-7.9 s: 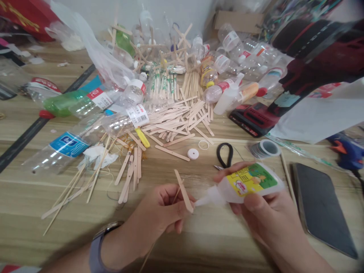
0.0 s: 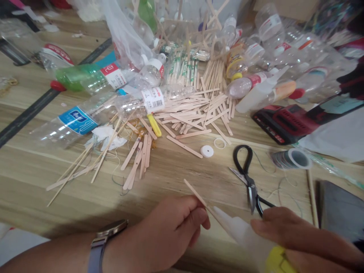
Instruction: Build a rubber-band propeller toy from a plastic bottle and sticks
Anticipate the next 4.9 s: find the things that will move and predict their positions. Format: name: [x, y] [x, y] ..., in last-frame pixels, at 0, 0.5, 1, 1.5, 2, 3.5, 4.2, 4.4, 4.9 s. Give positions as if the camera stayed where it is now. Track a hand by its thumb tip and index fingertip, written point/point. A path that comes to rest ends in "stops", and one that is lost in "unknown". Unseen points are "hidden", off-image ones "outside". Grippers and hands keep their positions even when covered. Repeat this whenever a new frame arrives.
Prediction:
glue bottle with yellow-green label: hidden [274, 249] [289, 235] [308, 217] [302, 209] [303, 214] [312, 221] [316, 223] [330, 231]
skewer with popsicle stick crosspiece: [207, 207] [208, 210] [212, 215] [212, 232] [206, 232] [202, 228] [203, 229] [204, 226] [203, 224]
left hand: [205, 207]/[203, 233] [207, 207]/[205, 235] [215, 208]/[207, 244] [217, 213]/[205, 252] [219, 213]/[200, 250] [228, 224]/[198, 258] [233, 231]/[198, 256] [231, 228]/[198, 256] [225, 224]/[198, 252]

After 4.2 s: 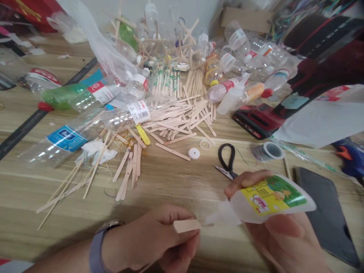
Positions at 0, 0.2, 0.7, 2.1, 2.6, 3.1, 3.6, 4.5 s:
glue bottle with yellow-green label: [264, 201] [266, 203] [273, 206] hidden hidden [283, 230] [265, 201] [262, 198]
skewer with popsicle stick crosspiece: [189, 226] [189, 223] [188, 221] [196, 220] [193, 219] [188, 223] [188, 225] [201, 231]
left hand: [211, 222]/[186, 252] [209, 220]/[186, 252] [206, 217]/[186, 249] [202, 213]/[187, 242] [204, 214]/[188, 243] [203, 213]/[186, 248] [207, 221]/[184, 256] [205, 219]/[191, 249]
right hand: [301, 235]/[247, 185] [306, 244]/[248, 188] [285, 223]/[257, 188] unknown

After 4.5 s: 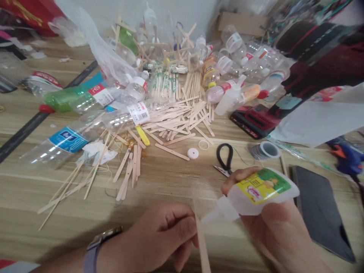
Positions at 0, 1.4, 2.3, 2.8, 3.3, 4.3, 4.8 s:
glue bottle with yellow-green label: [256, 193] [255, 194] [287, 141] [239, 121] [233, 125] stops
skewer with popsicle stick crosspiece: [200, 227] [201, 223] [193, 205] [182, 192] [176, 188] [181, 204] [192, 221]
popsicle stick with center hole: [172, 152] [172, 152] [172, 152] [172, 152] [172, 152] [172, 152] [203, 175]
left hand: [204, 215]/[191, 246] [204, 218]/[191, 244] [197, 199]/[183, 227] [205, 220]/[180, 215] [202, 219]/[182, 213] [192, 205]/[183, 242] [203, 221]/[191, 248]
right hand: [280, 214]/[243, 178] [275, 211]/[241, 178] [312, 137]/[271, 136] [227, 128]/[237, 119] [230, 132]/[240, 119] [186, 151]/[185, 154] [215, 184]/[203, 189]

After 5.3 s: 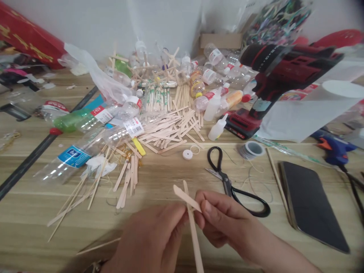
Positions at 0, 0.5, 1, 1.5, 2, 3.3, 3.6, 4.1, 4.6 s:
skewer with popsicle stick crosspiece: [191, 217] [190, 220] [191, 219] [192, 217] [197, 220] [194, 233] [193, 231] [196, 231] [196, 230]
popsicle stick with center hole: [189, 200] [188, 202] [188, 204] [193, 202] [192, 204] [195, 233] [195, 226] [195, 229] [195, 229]
left hand: [178, 215]/[191, 227] [185, 217]/[202, 228] [184, 218]/[202, 228] [174, 222]/[184, 230] [177, 222]/[189, 228] [169, 227]/[184, 235] [173, 219]/[181, 231] [180, 224]/[184, 231] [181, 225]/[183, 235]
right hand: [201, 199]/[203, 225] [199, 202]/[205, 229] [199, 203]/[205, 231] [200, 203]/[208, 230] [197, 210]/[204, 234] [207, 231]/[193, 227] [209, 226]/[188, 225] [212, 232]/[193, 231] [210, 234]/[192, 232]

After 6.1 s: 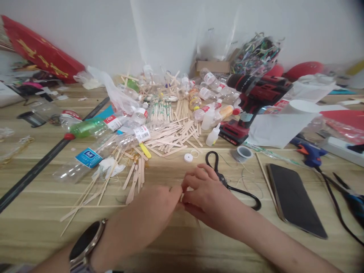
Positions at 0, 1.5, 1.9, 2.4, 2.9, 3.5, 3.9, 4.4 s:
skewer with popsicle stick crosspiece: [183, 204] [194, 175] [192, 180] [192, 180] [196, 173] [195, 182] [192, 182] [191, 179]
popsicle stick with center hole: hidden [189, 174] [188, 180] [188, 179] [192, 166] [192, 178] stops
left hand: [166, 197]/[175, 206] [181, 177]/[181, 183] [177, 177]/[177, 183] [176, 176]/[177, 183] [184, 182]/[185, 188] [196, 178]/[193, 181] [199, 179]/[194, 184] [195, 181]/[192, 178]
right hand: [180, 202]/[184, 207] [194, 174]/[194, 177] [193, 175]/[193, 180] [193, 176]/[194, 181] [195, 169]/[197, 176] [193, 174]/[195, 179] [194, 179]/[193, 180] [192, 178]/[190, 178]

